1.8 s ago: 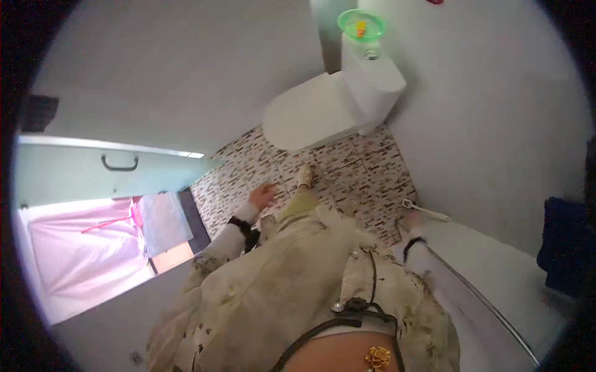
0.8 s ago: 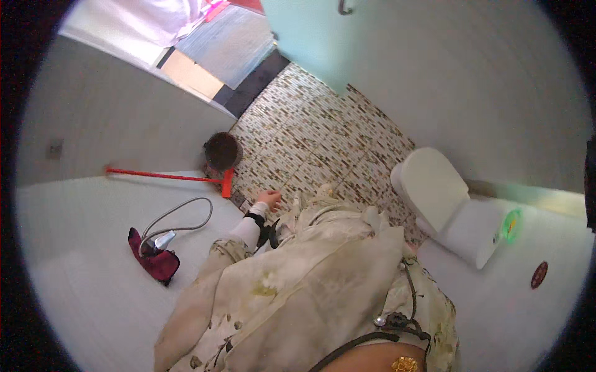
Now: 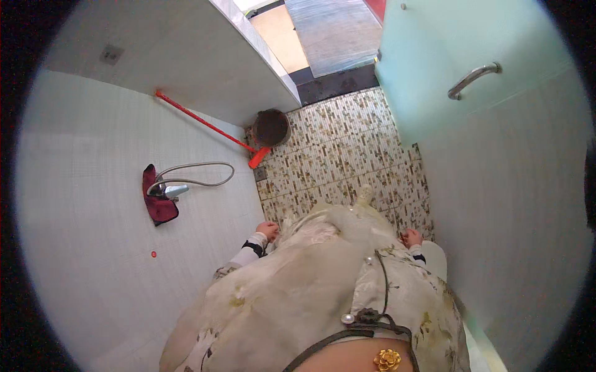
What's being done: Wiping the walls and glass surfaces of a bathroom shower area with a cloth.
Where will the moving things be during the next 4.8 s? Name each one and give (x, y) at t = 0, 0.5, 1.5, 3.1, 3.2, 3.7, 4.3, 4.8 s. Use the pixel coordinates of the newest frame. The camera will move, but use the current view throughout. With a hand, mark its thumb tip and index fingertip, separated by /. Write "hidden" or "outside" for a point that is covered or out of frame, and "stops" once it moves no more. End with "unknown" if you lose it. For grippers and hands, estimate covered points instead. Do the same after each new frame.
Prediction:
maroon and gray cleaning cloth: (156, 199) (156, 199) (144, 179) (188, 59) (184, 58) (184, 43) (176, 51) (183, 55)
left hand: (277, 226)/(277, 225) (278, 212)/(277, 211) (155, 174)/(150, 175) (182, 73)/(184, 65) (180, 72)/(181, 67) (182, 64)/(186, 62) (166, 66)/(175, 60) (169, 62)/(180, 65)
right hand: (409, 228)/(406, 228) (414, 188)/(413, 188) (366, 134)/(367, 135) (218, 48)/(216, 45) (215, 44)/(213, 41) (210, 37)/(208, 34) (200, 65)/(202, 59) (210, 60)/(211, 48)

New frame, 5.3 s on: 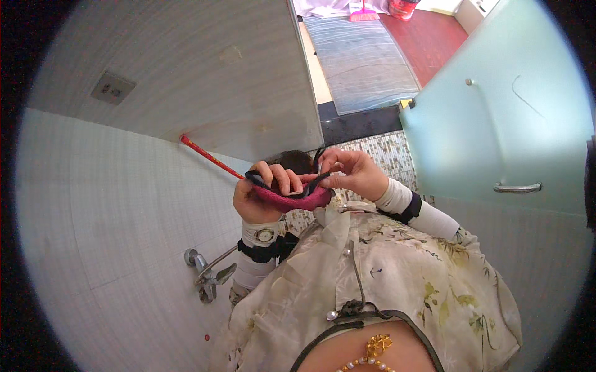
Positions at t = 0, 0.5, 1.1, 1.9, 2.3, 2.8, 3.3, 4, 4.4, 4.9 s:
maroon and gray cleaning cloth: (293, 197) (316, 162) (322, 145) (335, 135) (322, 164) (325, 156) (331, 155) (285, 103) (259, 46) outside
left hand: (242, 178)/(267, 186) (258, 165)/(268, 153) (278, 142)/(255, 121) (303, 150)/(315, 138) (314, 158)/(313, 142) (311, 151)/(310, 136) (316, 154)/(315, 136) (250, 112)/(235, 94) (291, 55)/(260, 37) outside
right hand: (326, 184)/(321, 170) (354, 142)/(355, 134) (345, 119)/(348, 110) (370, 85)/(368, 80) (348, 129)/(332, 132) (353, 134)/(336, 135) (357, 135)/(348, 124) (323, 80)/(312, 68) (292, 25)/(283, 12) (312, 32)/(311, 10)

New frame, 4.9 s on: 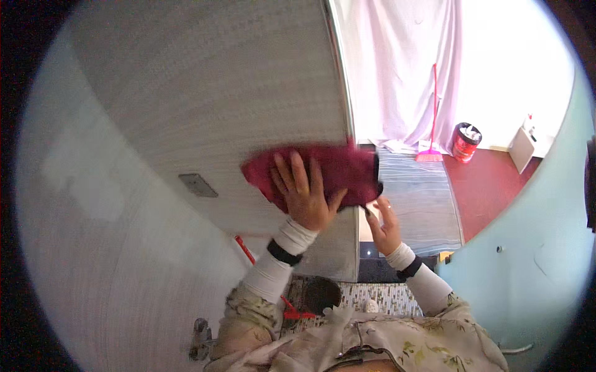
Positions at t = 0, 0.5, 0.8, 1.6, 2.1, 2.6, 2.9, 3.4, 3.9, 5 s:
maroon and gray cleaning cloth: (319, 174) (325, 194) (288, 67) (258, 11) (278, 185) (212, 150) (293, 236) (248, 194) (213, 212) (232, 168)
left hand: (344, 189)/(308, 157) (361, 206)/(321, 171) (339, 107)/(264, 36) (280, 35)/outside (314, 190)/(291, 168) (246, 174)/(237, 161) (303, 232)/(295, 223) (266, 194)/(254, 186) (223, 207)/(214, 207) (252, 176)/(225, 147)
right hand: (366, 214)/(371, 191) (338, 215)/(350, 182) (332, 218)/(357, 179) (331, 216)/(356, 178) (333, 217)/(358, 179) (339, 215)/(364, 178) (338, 218)/(364, 181) (345, 214)/(370, 181) (358, 210)/(382, 178) (363, 206)/(386, 178)

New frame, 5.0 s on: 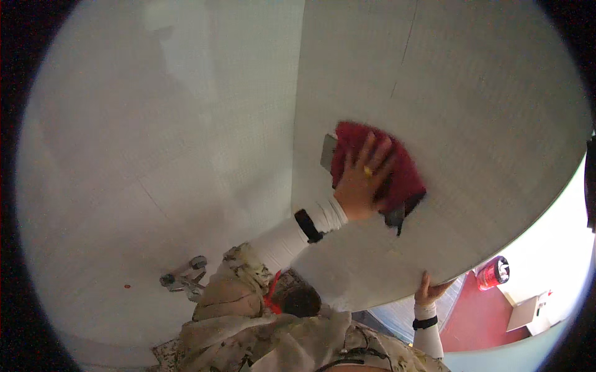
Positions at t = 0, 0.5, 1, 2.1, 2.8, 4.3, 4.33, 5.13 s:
maroon and gray cleaning cloth: (377, 169) (311, 101) (402, 119) (474, 242) (444, 242) (419, 251) (424, 245) (367, 309)
left hand: (385, 189)/(390, 149) (331, 122)/(320, 96) (416, 147)/(410, 98) (438, 263)/(452, 234) (445, 276)/(457, 240) (447, 265)/(464, 237) (446, 265)/(463, 236) (450, 270)/(470, 240)
right hand: (426, 275)/(457, 268) (417, 278)/(449, 269) (410, 274)/(448, 262) (453, 271)/(486, 240) (432, 251)/(443, 231) (418, 260)/(411, 254) (423, 252)/(416, 246) (368, 300)/(361, 293)

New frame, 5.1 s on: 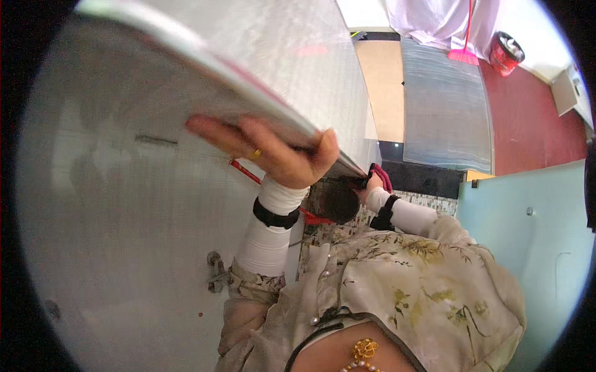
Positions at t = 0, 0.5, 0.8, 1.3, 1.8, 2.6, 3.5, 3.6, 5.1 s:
maroon and gray cleaning cloth: (377, 178) (354, 169) (300, 176) (186, 155) (158, 255) (130, 289) (94, 295) (96, 303) (170, 176)
left hand: (336, 137)/(247, 114) (336, 192)/(310, 156) (248, 225)/(223, 211) (157, 290)/(142, 291) (159, 291)/(145, 291) (154, 296)/(140, 299) (152, 291)/(137, 294) (152, 292)/(138, 295) (150, 300)/(135, 305)
right hand: (370, 169)/(360, 166) (369, 157)/(342, 150) (325, 172)/(314, 157) (191, 170)/(183, 159) (175, 275)/(159, 270) (156, 300)/(136, 301) (120, 302)/(106, 311) (118, 306)/(105, 315) (169, 197)/(166, 174)

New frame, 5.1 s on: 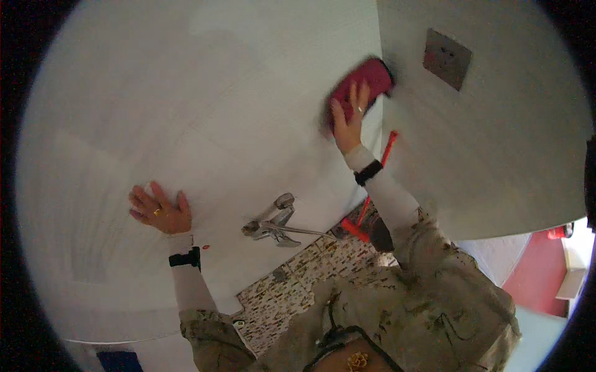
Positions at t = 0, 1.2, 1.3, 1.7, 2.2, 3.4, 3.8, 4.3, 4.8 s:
maroon and gray cleaning cloth: (359, 91) (352, 166) (328, 181) (281, 179) (283, 184) (276, 122) (228, 180) (206, 176) (78, 185)
left hand: (180, 190)/(152, 181) (180, 190)/(150, 179) (179, 192)/(150, 182) (181, 190)/(152, 178) (183, 188)/(153, 177) (190, 187)/(162, 174) (192, 186)/(171, 170) (249, 207)/(226, 187) (83, 168)/(43, 166)
right hand: (333, 105)/(354, 84) (358, 152)/(352, 152) (339, 165)/(328, 165) (281, 169)/(267, 173) (292, 203)/(278, 199) (275, 163)/(259, 144) (244, 207)/(229, 201) (234, 207)/(220, 195) (110, 102)/(86, 81)

